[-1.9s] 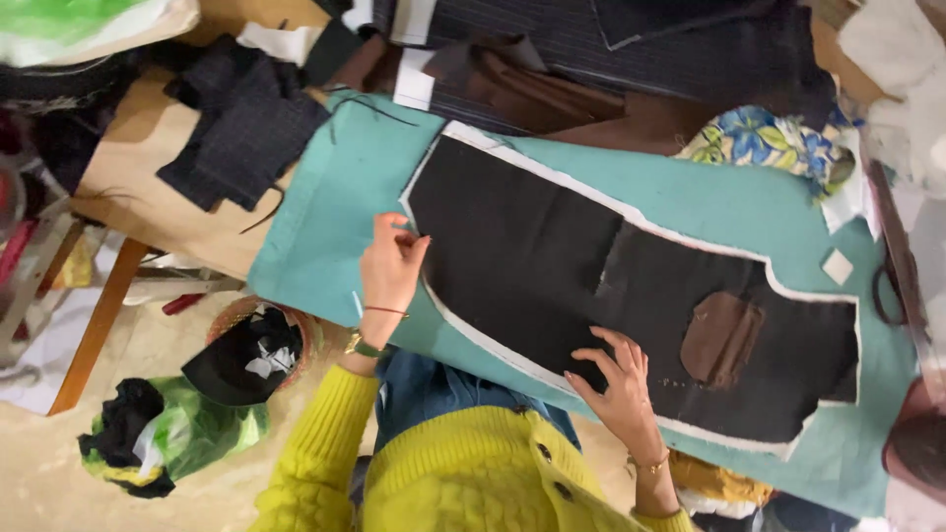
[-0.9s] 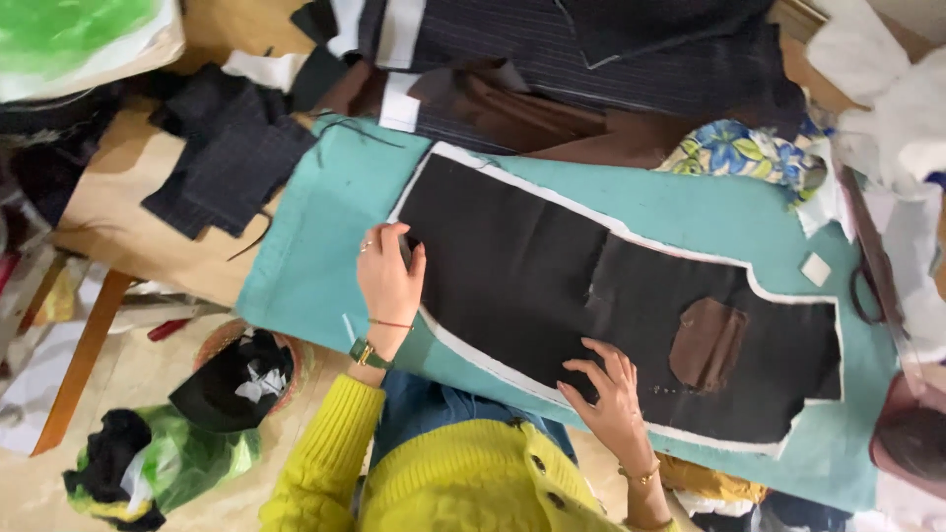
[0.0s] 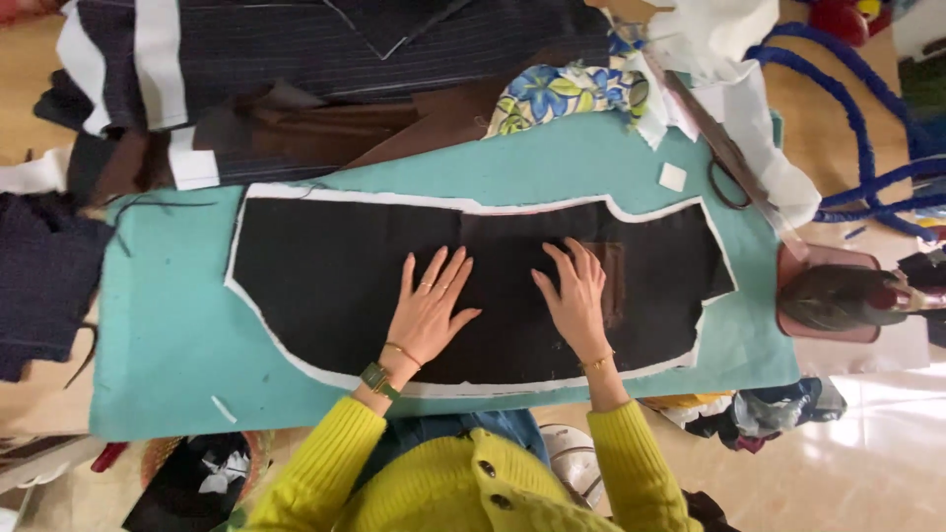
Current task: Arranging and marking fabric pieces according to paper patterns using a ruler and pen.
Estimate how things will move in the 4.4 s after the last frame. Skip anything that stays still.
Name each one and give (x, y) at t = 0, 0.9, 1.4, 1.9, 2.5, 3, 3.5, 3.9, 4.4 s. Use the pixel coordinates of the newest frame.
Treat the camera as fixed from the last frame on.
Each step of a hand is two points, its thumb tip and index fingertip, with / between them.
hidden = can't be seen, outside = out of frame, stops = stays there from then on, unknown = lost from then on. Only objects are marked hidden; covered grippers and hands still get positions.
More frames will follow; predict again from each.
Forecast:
left hand: (481, 312)/(471, 260) (482, 306)/(471, 258) (480, 303)/(468, 253) (452, 315)/(435, 269) (480, 340)/(473, 289) (474, 343)/(470, 293) (473, 384)/(477, 336) stops
right hand: (532, 272)/(544, 246) (518, 261)/(532, 227) (556, 235)/(581, 212) (564, 288)/(585, 258) (583, 311)/(602, 284) (663, 357)/(689, 341) (656, 384)/(682, 372) (555, 303)/(578, 291) (618, 288)/(621, 283)

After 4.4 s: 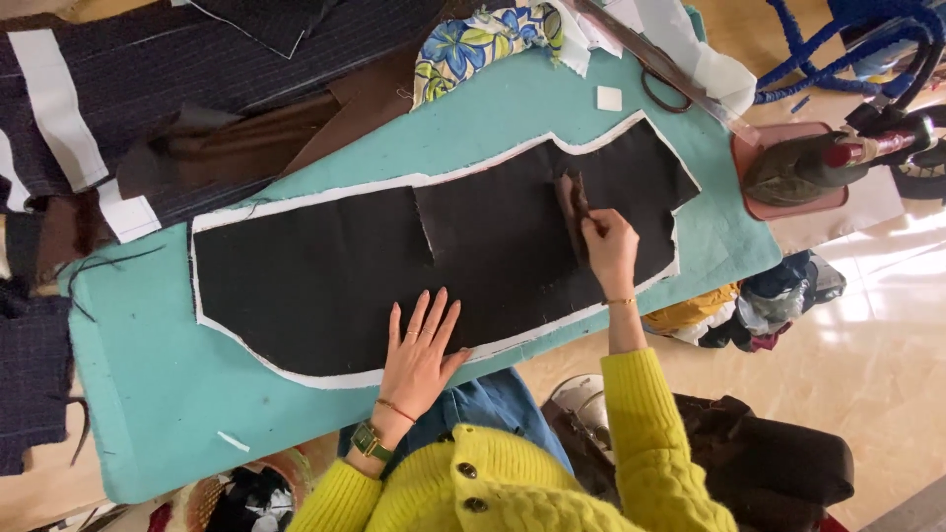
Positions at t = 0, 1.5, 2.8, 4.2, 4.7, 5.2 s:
small brown fabric pocket piece: (573, 211) (594, 216) stops
left hand: (471, 350)/(461, 302) (455, 344)/(454, 327) (550, 302)/(536, 261) unknown
right hand: (588, 220)/(590, 215) (597, 254)/(607, 238) (657, 212)/(668, 187) outside unknown

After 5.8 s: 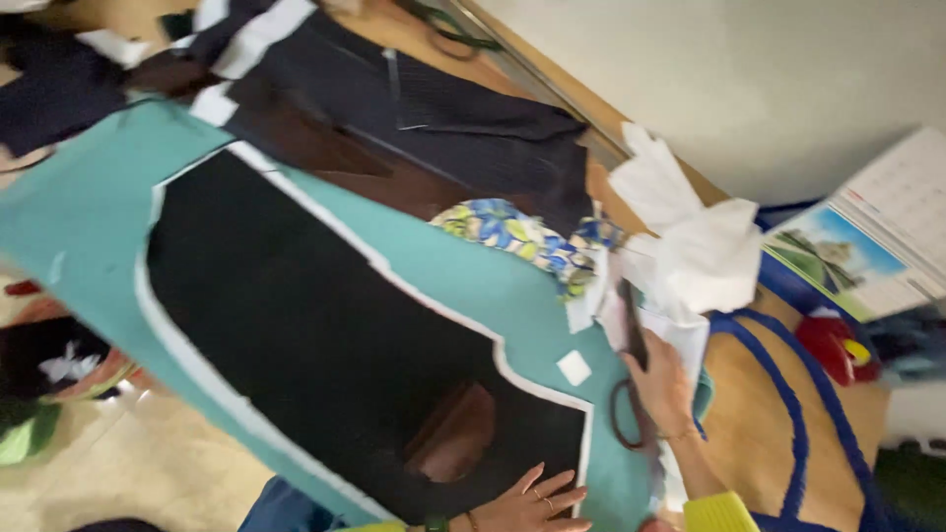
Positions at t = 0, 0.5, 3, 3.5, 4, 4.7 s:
long clear ruler: (639, 347) (645, 355) (478, 237) stops
left hand: outside/(589, 518) (353, 479)/(369, 441) outside (88, 220)/(75, 182) (307, 351)/(322, 319) (341, 318)/(361, 294)

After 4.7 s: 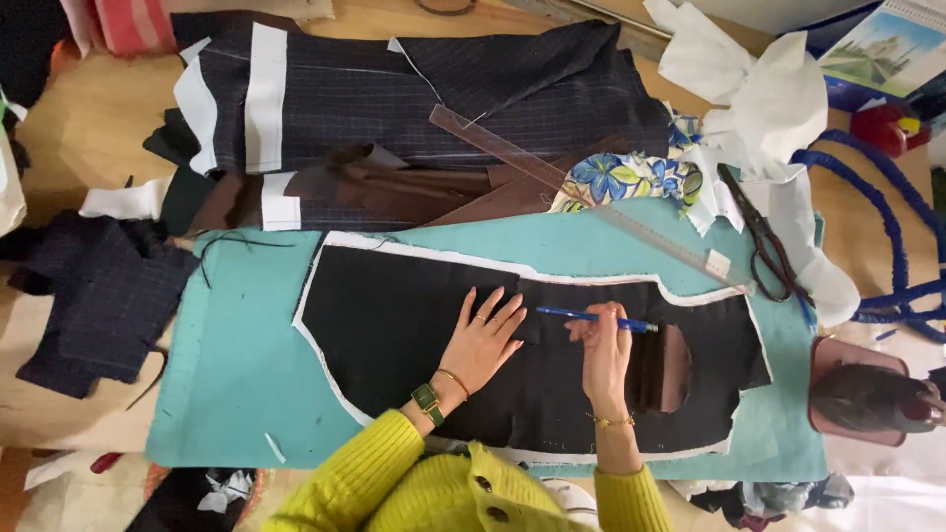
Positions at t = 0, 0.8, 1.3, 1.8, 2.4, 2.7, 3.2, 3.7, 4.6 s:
blue pen: (596, 318) (608, 327) (583, 311) (568, 334) (556, 330) (556, 323) (559, 308) (562, 287) (575, 306)
left hand: (522, 340)/(526, 310) (522, 340)/(528, 309) (505, 331)/(503, 316) (511, 377)/(512, 352) stops
right hand: (609, 308)/(591, 312) (623, 304)/(666, 281) (620, 308)/(584, 302) (528, 327)/(536, 329) (521, 328)/(530, 332) (522, 320)/(531, 325) (521, 311)/(531, 313) (527, 287)/(536, 292) (529, 306)/(536, 311)

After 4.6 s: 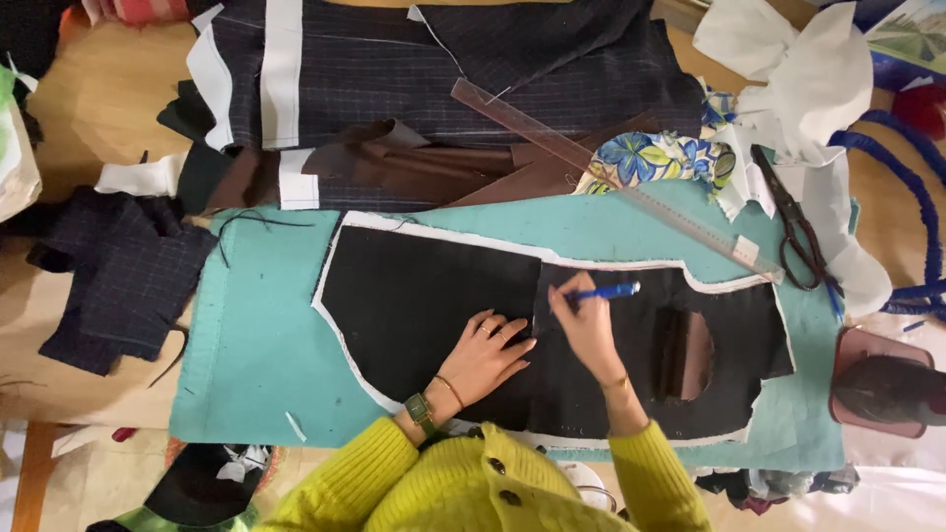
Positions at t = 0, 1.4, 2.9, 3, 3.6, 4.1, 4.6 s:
blue pen: (599, 293) (598, 335) (603, 357) (622, 366) (691, 310) (685, 218) (693, 330)
long clear ruler: (615, 183) (615, 183) (615, 183) (615, 183) (615, 183) (605, 180) (578, 307)
left hand: (527, 360)/(530, 343) (530, 374)/(529, 338) (527, 374)/(527, 340) (527, 375)/(528, 340) (560, 399)/(569, 348) (560, 399)/(562, 349) (567, 405)/(581, 379)
right hand: (550, 291)/(558, 297) (561, 319)/(566, 326) (561, 326)/(565, 337) (590, 328)/(586, 328) (696, 295)/(692, 278) (671, 232)/(690, 212) (672, 319)/(679, 318)

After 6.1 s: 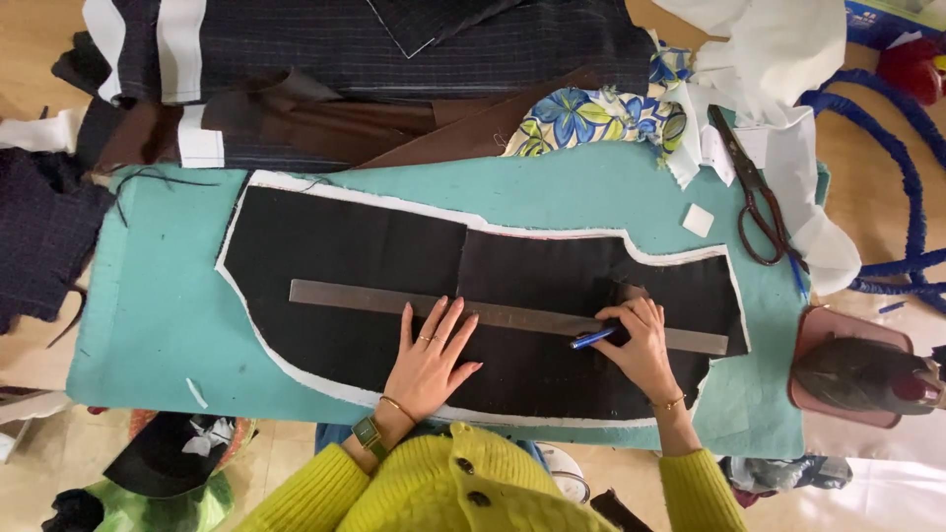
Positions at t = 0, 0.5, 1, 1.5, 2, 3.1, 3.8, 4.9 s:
blue pen: (596, 337) (566, 346) (488, 356) (493, 360) (588, 365) (598, 347) (601, 363) (588, 349)
long clear ruler: (507, 318) (506, 322) (505, 325) (508, 327) (504, 328) (502, 310) (498, 319) (492, 303)
left hand: (481, 361)/(479, 316) (480, 358)/(475, 325) (477, 357)/(475, 318) (486, 354)/(479, 306) (489, 347)/(479, 305) (467, 320)/(470, 297) (468, 332)/(468, 307) (467, 315)/(465, 286)
right hand: (586, 338)/(600, 320) (560, 322)/(557, 304) (483, 337)/(479, 304) (493, 338)/(491, 309) (580, 350)/(594, 323) (586, 334)/(613, 317) (587, 342)/(604, 323) (582, 327)/(603, 309)

